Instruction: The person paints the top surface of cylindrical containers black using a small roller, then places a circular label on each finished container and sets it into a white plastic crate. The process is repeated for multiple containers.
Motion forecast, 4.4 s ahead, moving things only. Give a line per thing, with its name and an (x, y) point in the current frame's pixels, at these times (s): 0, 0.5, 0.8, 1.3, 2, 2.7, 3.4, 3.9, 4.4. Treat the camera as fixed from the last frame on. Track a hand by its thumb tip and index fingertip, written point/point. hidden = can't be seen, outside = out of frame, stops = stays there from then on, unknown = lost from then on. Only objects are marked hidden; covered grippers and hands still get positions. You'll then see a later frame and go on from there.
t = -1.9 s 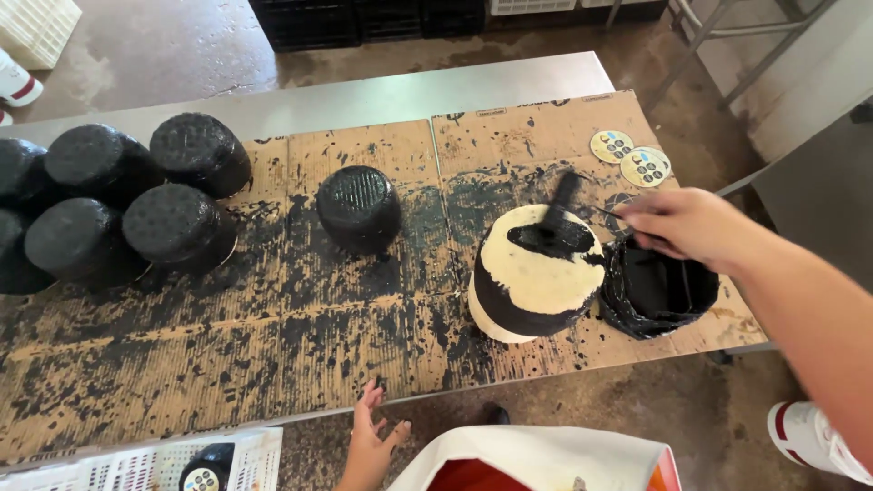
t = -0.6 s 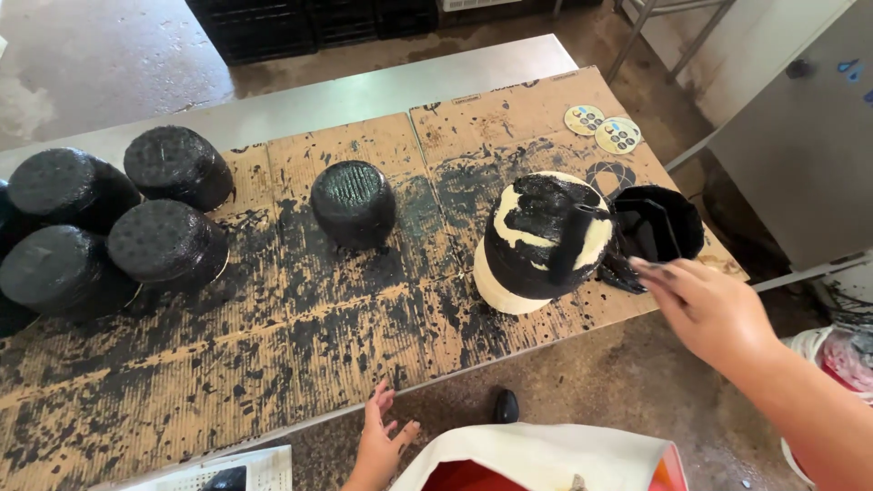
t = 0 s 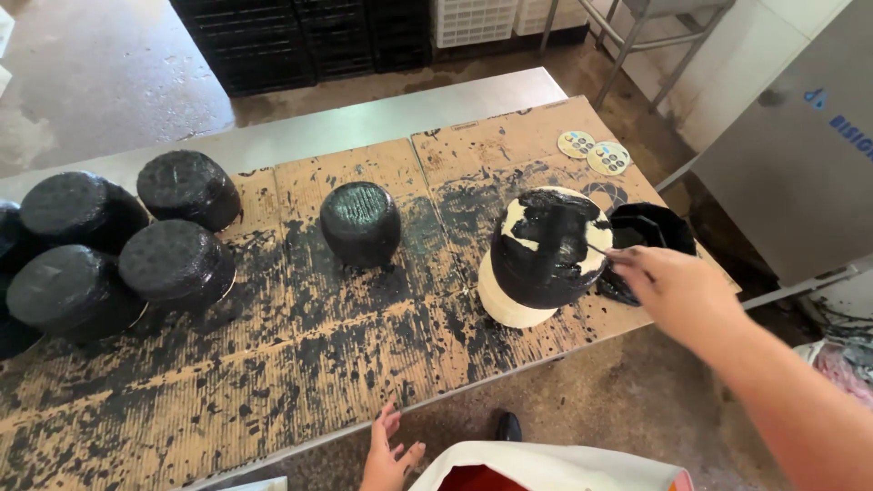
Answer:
small black paint roller: (567, 248) (532, 204) (497, 201) (521, 149) (553, 191) (596, 205) (572, 215) (589, 211) (590, 199)
left hand: (422, 427)/(392, 401) (425, 432)/(396, 400) (430, 423)/(402, 398) (435, 407)/(404, 394) (464, 396)/(424, 387) (470, 398)/(425, 387) (462, 410)/(422, 396) (448, 416)/(406, 401) (452, 395)/(415, 375)
right hand: (621, 269)/(622, 270) (591, 199)/(595, 200) (552, 187)/(546, 193) (598, 150)/(583, 144) (614, 157)/(610, 153) (673, 190)/(654, 181) (639, 195)/(638, 199) (674, 207)/(643, 197) (660, 226)/(641, 210)

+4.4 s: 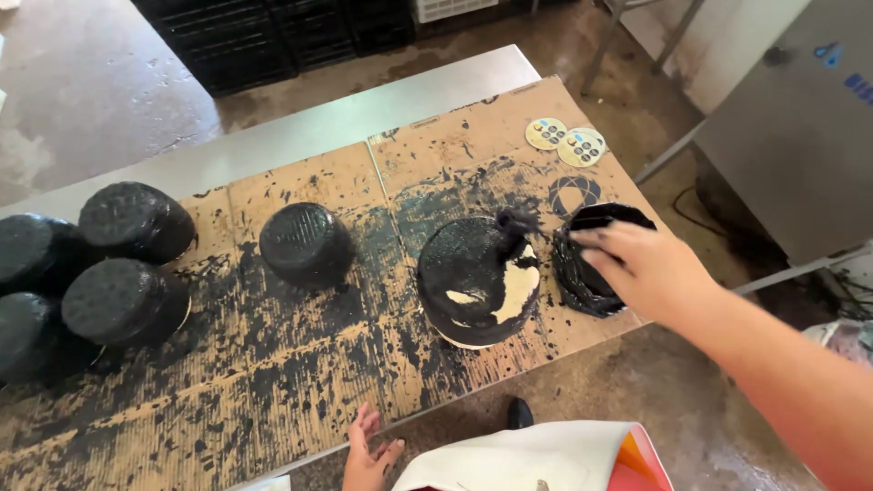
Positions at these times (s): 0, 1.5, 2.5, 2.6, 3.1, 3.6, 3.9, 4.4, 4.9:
small black paint roller: (516, 225) (471, 264) (433, 319) (458, 325) (449, 321) (499, 328) (540, 301) (537, 294) (539, 308)
left hand: (397, 428)/(366, 403) (375, 451)/(352, 417) (377, 460)/(353, 424) (376, 459)/(352, 423) (396, 441)/(370, 411) (435, 444)/(401, 416) (456, 443)/(416, 420) (477, 467)/(432, 443) (489, 473)/(442, 450)
right hand: (590, 255)/(573, 235) (543, 305)/(550, 302) (507, 362)/(491, 340) (544, 370)/(531, 359) (521, 338)/(532, 336) (576, 339)/(597, 339) (616, 298)/(624, 294) (604, 281)/(603, 278) (614, 292)/(622, 301)

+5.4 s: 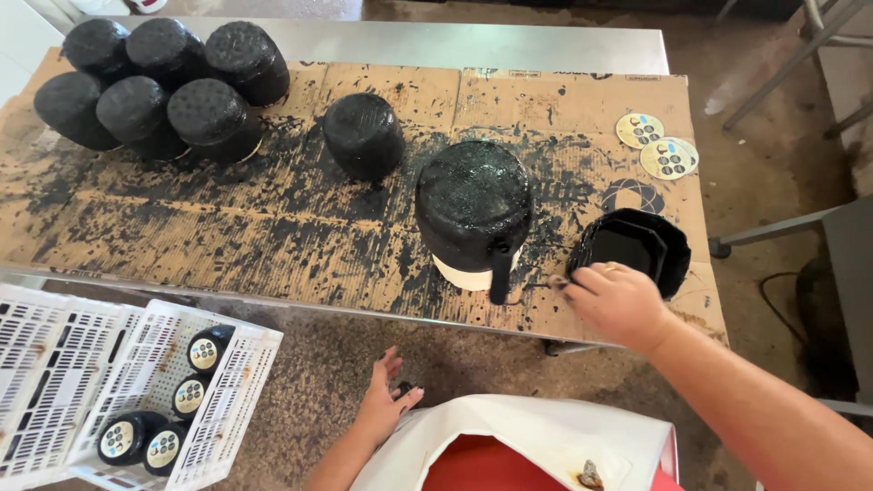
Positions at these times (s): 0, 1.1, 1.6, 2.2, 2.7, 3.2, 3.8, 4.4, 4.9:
small black paint roller: (501, 273) (492, 255) (541, 279) (509, 302) (472, 272) (515, 262) (515, 254) (516, 253) (520, 248)
large black-coated cylinder (cheese wheel): (473, 205) (473, 205) (473, 205) (474, 200) (474, 185) (476, 186) (474, 186) (474, 195) (476, 201)
left hand: (420, 387)/(395, 349) (423, 383)/(400, 342) (427, 294)/(379, 230) (453, 263)/(420, 175) (451, 237)/(422, 169) (454, 229)/(425, 167) (454, 230)/(426, 169) (452, 256)/(419, 181) (444, 261)/(421, 181)
right hand: (565, 292)/(575, 300) (574, 277)/(576, 286) (604, 308)/(606, 298) (557, 338)/(562, 332) (524, 304)/(527, 300) (557, 302)/(545, 293) (556, 298)/(546, 291) (565, 290)/(554, 283) (571, 289)/(560, 282)

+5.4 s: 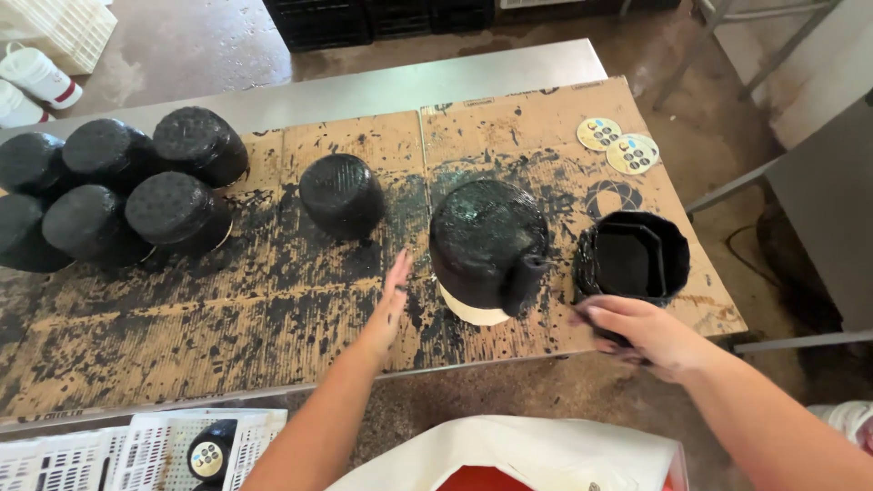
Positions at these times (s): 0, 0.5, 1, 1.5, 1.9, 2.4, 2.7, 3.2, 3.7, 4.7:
small black paint roller: (525, 284) (488, 266) (427, 212) (574, 262) (496, 241) (602, 212) (512, 174) (461, 178) (616, 264) (673, 249)
left hand: (397, 285)/(403, 250) (383, 343)/(385, 315) (364, 353)/(373, 328) (372, 352)/(381, 330) (399, 346)/(402, 326) (403, 359)/(397, 341) (411, 369)/(397, 354) (443, 377)/(422, 363) (450, 362)/(436, 346) (422, 385)/(416, 362)
right hand: (592, 313)/(577, 310) (522, 303)/(505, 295) (478, 244)/(479, 233) (639, 321)/(637, 311) (554, 277)/(573, 286) (666, 251)/(652, 242) (585, 201)/(571, 197) (549, 171)/(530, 177) (671, 300)/(659, 292) (705, 300)/(702, 293)

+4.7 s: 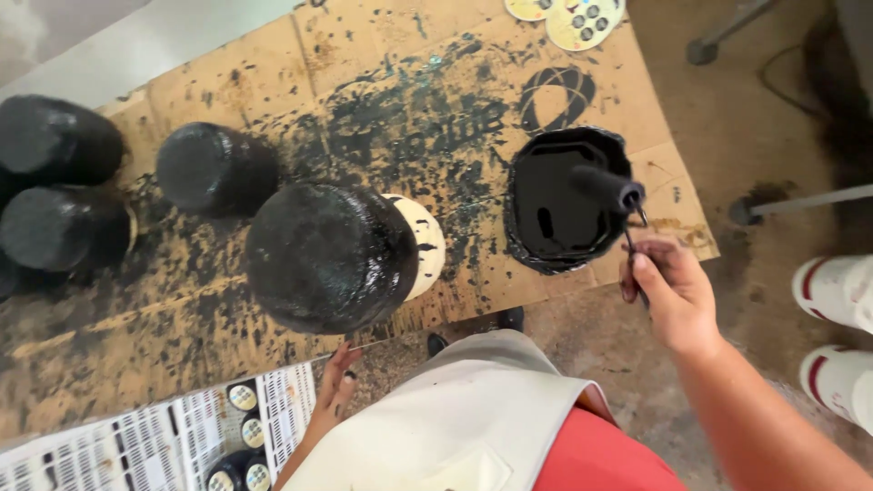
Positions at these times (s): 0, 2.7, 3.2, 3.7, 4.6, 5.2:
small black paint roller: (608, 190) (604, 223) stops
round printed label: (585, 19) outside (283, 254) (293, 257) (302, 256) (294, 258)
left hand: (347, 377)/(347, 345) (372, 383)/(357, 362) (352, 379)/(347, 357) (342, 394)/(342, 374) (311, 293)/(275, 226) (254, 275)/(242, 224)
right hand: (642, 262)/(638, 253) (577, 3)/outside (306, 232)/(292, 184) (320, 259)/(301, 231) (346, 242)/(326, 223) (345, 212)/(319, 197)

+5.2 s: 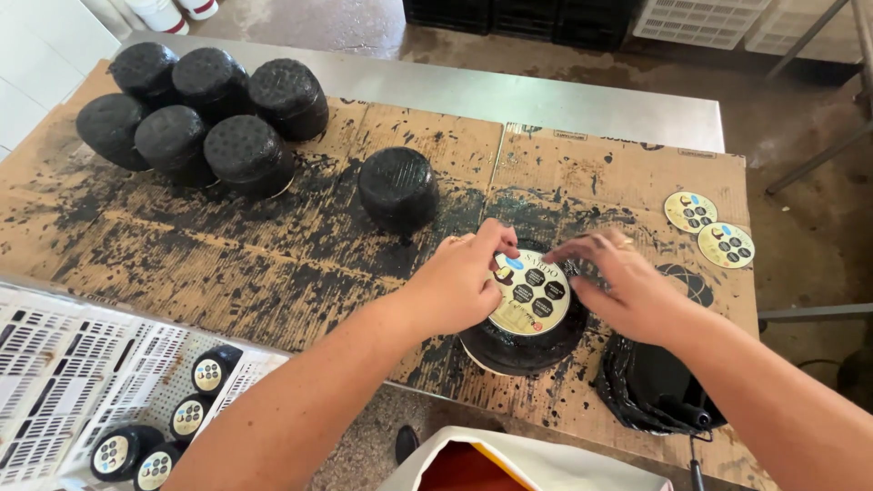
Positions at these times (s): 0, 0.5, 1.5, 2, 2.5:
large black-coated cylinder (cheese wheel): (524, 308) (524, 308) (524, 307) (515, 305) (327, 393)
round printed label: (528, 292) (527, 294) (529, 293) (530, 293) (347, 381)
left hand: (489, 286)/(506, 248) (486, 279)/(507, 257) (440, 263)/(464, 282) (435, 275)/(458, 276) (241, 367)/(288, 351)
right hand: (572, 283)/(552, 261) (584, 319)/(560, 307) (604, 291)/(581, 310) unknown

